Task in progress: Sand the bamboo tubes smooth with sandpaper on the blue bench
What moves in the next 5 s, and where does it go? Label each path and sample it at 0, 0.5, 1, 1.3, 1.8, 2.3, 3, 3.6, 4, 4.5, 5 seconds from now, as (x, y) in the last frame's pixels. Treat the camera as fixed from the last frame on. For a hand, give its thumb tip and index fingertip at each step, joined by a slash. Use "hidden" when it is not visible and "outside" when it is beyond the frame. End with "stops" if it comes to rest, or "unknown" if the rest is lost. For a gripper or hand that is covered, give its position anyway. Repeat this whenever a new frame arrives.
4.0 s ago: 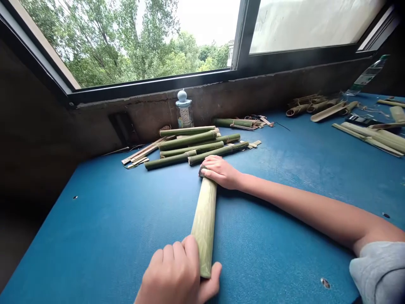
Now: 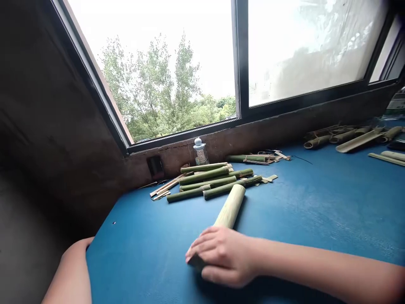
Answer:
pale peeled bamboo tube: (226, 220) (227, 227) (221, 228) (220, 226) (218, 227) (217, 227) (217, 228) (217, 226) (222, 223) (222, 224) (218, 232)
yellow-backed sandpaper: (197, 259) (209, 257) (225, 207) (224, 208) (221, 205) (212, 227) (230, 192) (214, 225) (238, 188) (232, 185) (219, 211)
right hand: (208, 262)/(212, 263) (218, 256)/(206, 250) (227, 222)/(215, 214) (229, 222)/(216, 216) (227, 216)/(217, 210) (223, 238)/(208, 229) (226, 211)/(217, 205) (226, 235)/(210, 227) (241, 194)/(233, 187) (234, 202)/(223, 195) (231, 216)/(217, 211)

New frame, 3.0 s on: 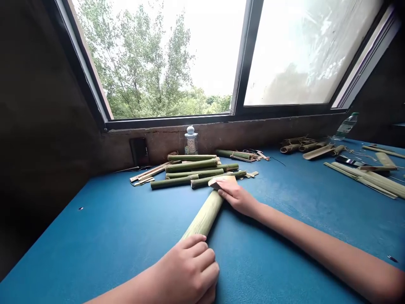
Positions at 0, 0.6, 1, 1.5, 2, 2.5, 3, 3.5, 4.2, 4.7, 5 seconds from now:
yellow-backed sandpaper: (220, 182) (203, 213) (226, 179) (222, 176) (207, 199) (214, 183) (207, 199) (197, 216) (205, 199) (196, 220) (197, 223)
left hand: (216, 282)/(210, 283) (217, 279)/(217, 276) (198, 249)/(208, 230) (203, 251)/(201, 227) (201, 252)/(194, 230) (193, 245)/(175, 242) (193, 248)/(176, 255) stops
right hand: (215, 200)/(205, 194) (215, 222)/(199, 215) (228, 185)/(221, 178) (222, 192)/(212, 185) (219, 205)/(206, 199) (213, 206)/(202, 197) (210, 216)/(198, 208) (211, 229)/(195, 225) (210, 217)/(197, 210) (208, 232)/(192, 226) (207, 235)/(192, 226)

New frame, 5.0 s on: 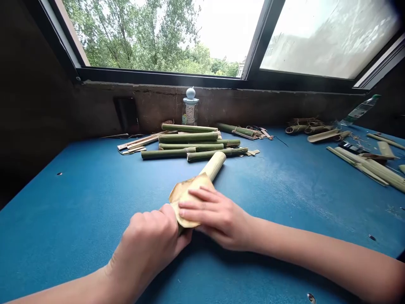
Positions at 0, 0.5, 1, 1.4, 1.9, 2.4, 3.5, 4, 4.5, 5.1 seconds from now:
pale peeled bamboo tube: (197, 189) (199, 195) (206, 194) (207, 199) (210, 189) (206, 189) (201, 196) (201, 195) (203, 192) (195, 193)
yellow-backed sandpaper: (190, 198) (201, 175) (206, 171) (204, 180) (222, 156) (223, 153) (201, 177) (211, 168) (219, 158) (215, 160)
left hand: (185, 222)/(164, 231) (191, 225)/(183, 208) (193, 234)/(200, 216) (201, 275)/(210, 286) (196, 235)/(207, 220) (186, 224)/(185, 203) (188, 228)/(181, 206) (189, 227)/(181, 204) (188, 227)/(176, 204) (179, 222)/(160, 226)
right hand: (201, 210)/(185, 201) (211, 187)/(197, 180) (216, 181)/(204, 176) (215, 186)/(205, 182) (226, 169)/(216, 162) (226, 164)/(217, 156) (210, 184)/(198, 181) (213, 177)/(206, 181) (217, 168)/(213, 172) (216, 171)/(206, 169)

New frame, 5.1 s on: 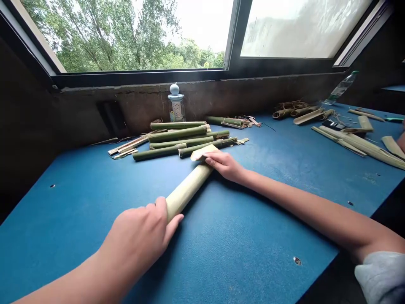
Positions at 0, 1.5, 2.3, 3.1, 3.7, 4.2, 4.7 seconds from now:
pale peeled bamboo tube: (188, 187) (193, 196) (191, 198) (191, 195) (190, 194) (186, 196) (185, 193)
yellow-backed sandpaper: (203, 153) (199, 162) (200, 156) (192, 164) (203, 148) (195, 155) (198, 149)
left hand: (175, 214)/(157, 221) (186, 228)/(165, 236) (112, 123)/(102, 121) (114, 121)/(108, 120) (112, 127)/(109, 128) (112, 127)/(110, 127) (108, 126)/(105, 126)
right hand: (205, 163)/(196, 163) (200, 175)/(194, 177) (198, 178)/(188, 177) (199, 184)/(187, 182) (203, 160)/(196, 157) (199, 169)/(190, 165) (198, 166)/(189, 162)

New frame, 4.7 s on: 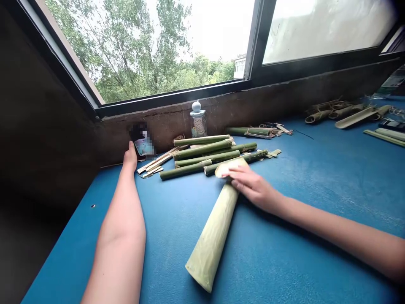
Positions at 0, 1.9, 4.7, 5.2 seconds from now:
pale peeled bamboo tube: (219, 220) (216, 225) (216, 239) (210, 237)
yellow-backed sandpaper: (230, 169) (220, 188) (226, 192) (223, 191)
right hand: (231, 188)/(219, 183) (231, 205)/(216, 199) (238, 212)/(220, 204) (236, 220)/(216, 213)

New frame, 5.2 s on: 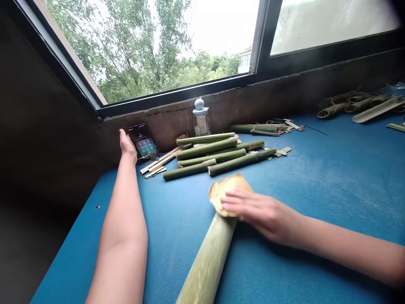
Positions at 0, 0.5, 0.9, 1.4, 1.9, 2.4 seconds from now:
pale peeled bamboo tube: (215, 245) (213, 249) (216, 243) (211, 248) (213, 251) (208, 260)
yellow-backed sandpaper: (228, 195) (229, 200) (230, 196) (225, 200) (228, 202) (224, 211)
left hand: (132, 126)/(136, 125) (123, 125)/(131, 123) (126, 126)/(130, 124) unknown
right hand: (243, 227)/(221, 218) (241, 224)/(221, 213) (241, 219)/(222, 210) (240, 220)/(220, 215) (240, 227)/(218, 217) (241, 241)/(217, 233)

